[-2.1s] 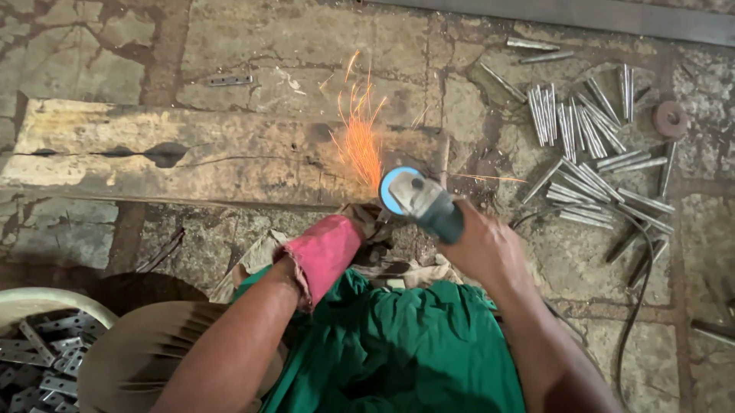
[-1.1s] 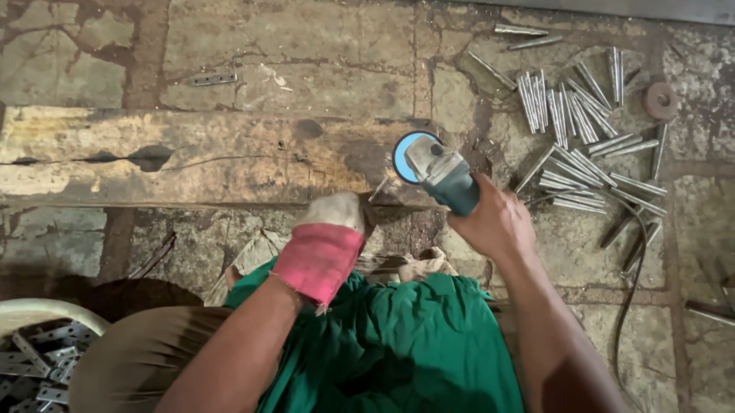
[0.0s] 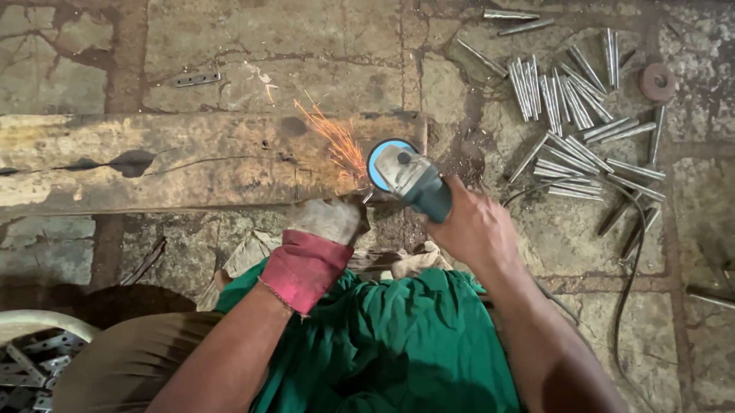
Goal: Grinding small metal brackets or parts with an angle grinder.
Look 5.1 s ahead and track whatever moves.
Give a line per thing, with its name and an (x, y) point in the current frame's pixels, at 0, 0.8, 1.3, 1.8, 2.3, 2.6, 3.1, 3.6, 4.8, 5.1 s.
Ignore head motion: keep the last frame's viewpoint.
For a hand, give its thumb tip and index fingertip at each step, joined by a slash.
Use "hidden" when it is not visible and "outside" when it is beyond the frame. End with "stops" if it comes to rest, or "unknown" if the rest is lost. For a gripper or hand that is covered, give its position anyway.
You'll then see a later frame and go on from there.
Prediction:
angle grinder with blue disc: (416, 180) (437, 162) (412, 182) (410, 183) (445, 169) (444, 178) (426, 186) (421, 178) (441, 169) (413, 183)
left hand: (346, 226)/(344, 222) (344, 194)/(337, 195) (351, 197)/(348, 202) (357, 205)/(360, 205) (348, 219)/(345, 217) (345, 223)/(343, 217) (343, 224)/(344, 216) (342, 224)/(342, 215) (349, 215)/(349, 222) (338, 229)/(337, 238)
right hand: (428, 225)/(445, 181) (445, 208)/(470, 162) (428, 226)/(445, 182) (428, 224)/(445, 184) (455, 217)/(479, 171) (454, 223)/(481, 175) (438, 231)/(458, 183) (434, 223)/(454, 182) (447, 217)/(475, 168) (430, 225)/(451, 180)

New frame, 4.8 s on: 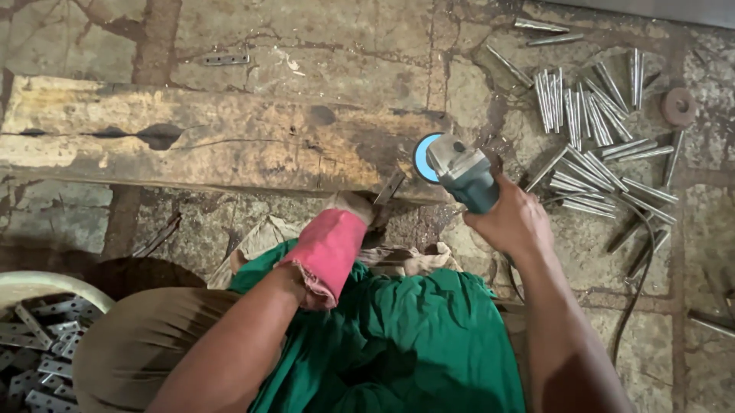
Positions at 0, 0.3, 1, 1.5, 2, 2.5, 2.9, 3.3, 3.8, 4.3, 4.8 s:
angle grinder with blue disc: (464, 173) (434, 184) (457, 170) (454, 177) (440, 189) (443, 188) (435, 195) (433, 192) (459, 173) (433, 196) (431, 190)
left hand: (364, 210)/(362, 217) (354, 222)/(351, 231) (367, 206)/(361, 219) (368, 216)/(363, 215) (362, 223)/(366, 208) (370, 218)/(367, 213) (365, 222)/(366, 215) (365, 222)/(366, 214) (366, 213)/(364, 214) (370, 217)/(368, 218) (379, 213)/(369, 208)
right hand: (465, 221)/(497, 176) (448, 228)/(472, 186) (460, 216)/(492, 173) (460, 223)/(490, 176) (454, 234)/(475, 190) (453, 236)/(473, 194) (450, 239)/(470, 201) (449, 235)/(470, 198) (465, 220)/(493, 185) (446, 238)/(468, 200) (448, 236)/(466, 202)

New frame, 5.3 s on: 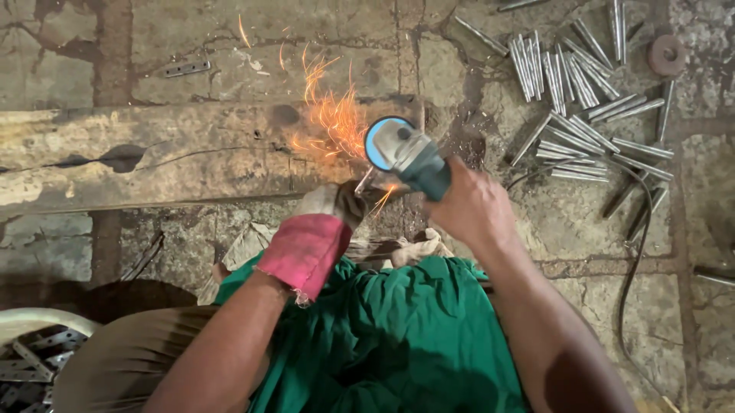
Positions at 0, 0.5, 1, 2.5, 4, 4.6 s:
angle grinder with blue disc: (415, 158) (415, 170) (433, 160) (434, 159) (419, 165) (408, 178)
small metal bracket with holes: (364, 181) (363, 185) (365, 181) (363, 184) (357, 184) (354, 193)
left hand: (353, 197)/(354, 195) (343, 212)/(338, 207) (338, 216)/(338, 221) (338, 204)/(337, 206) (320, 235)/(330, 235) (318, 240)/(317, 240)
right hand: (430, 210)/(448, 172) (433, 212)/(449, 173) (442, 204)/(462, 161) (442, 207)/(471, 159) (428, 208)/(448, 164) (423, 217)/(444, 174)

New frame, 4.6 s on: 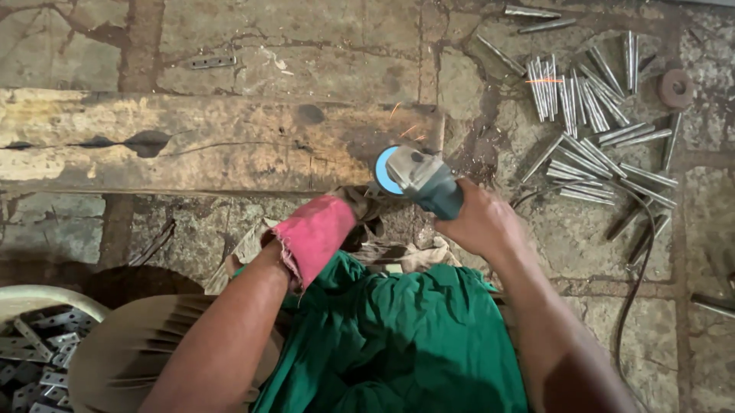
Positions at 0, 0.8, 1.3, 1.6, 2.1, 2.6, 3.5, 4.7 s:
angle grinder with blue disc: (427, 182) (456, 168) (439, 165) (459, 165) (449, 177) (433, 179) (438, 183) (437, 188)
left hand: (334, 236)/(333, 236) (335, 260)/(336, 247) (353, 251)/(361, 235) (368, 223)/(368, 222) (356, 217)/(356, 211) (360, 208)/(355, 204) (353, 229)/(359, 222) (337, 249)/(352, 239)
right hand: (439, 222)/(462, 183) (459, 214)/(486, 170) (446, 213)/(471, 169) (463, 211)/(493, 168) (459, 224)/(486, 174) (445, 227)/(471, 179) stops

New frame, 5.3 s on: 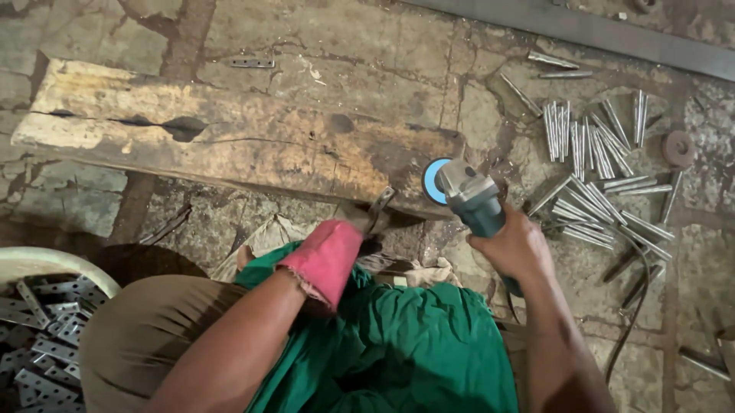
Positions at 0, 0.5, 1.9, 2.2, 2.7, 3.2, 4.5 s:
angle grinder with blue disc: (473, 198) (467, 216) (455, 212) (445, 206) (471, 200) (478, 210) (473, 211)
left hand: (350, 254)/(369, 230) (363, 262)/(353, 268) (370, 248)/(358, 266) (372, 244)/(359, 263) (348, 261)/(353, 255) (349, 270)/(345, 266) (369, 224)/(364, 231)
right hand: (470, 240)/(498, 205) (468, 260)/(491, 220) (456, 253)/(474, 217) (451, 249)/(478, 207) (469, 244)/(493, 207) (478, 254)/(504, 218) (473, 254)/(494, 220)

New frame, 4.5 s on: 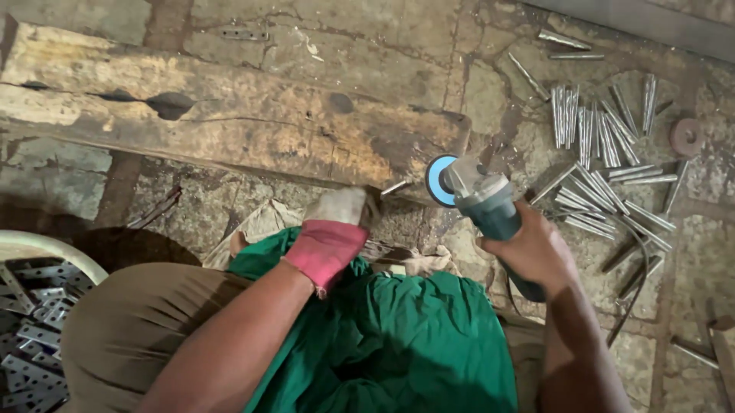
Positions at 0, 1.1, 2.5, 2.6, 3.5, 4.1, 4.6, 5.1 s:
angle grinder with blue disc: (483, 200) (466, 206) (467, 198) (467, 197) (583, 160) (639, 176) (619, 162) (478, 201)
small metal bracket with holes: (393, 188) (393, 189) (394, 189) (394, 186) (375, 146) (387, 158) (399, 189) (397, 190)
left hand: (375, 209)/(369, 215) (364, 218)/(363, 211) (388, 201)/(380, 201) (384, 201)/(376, 200) (349, 134)/(332, 119) (357, 174)/(356, 137) (379, 200)/(363, 197) (375, 199)/(362, 196)
right hand: (481, 243)/(504, 209) (476, 257)/(491, 226) (471, 244)/(488, 215) (471, 244)/(488, 214) (537, 193)/(557, 175) (588, 191)/(607, 181) (576, 191)/(603, 178) (493, 246)/(510, 203)

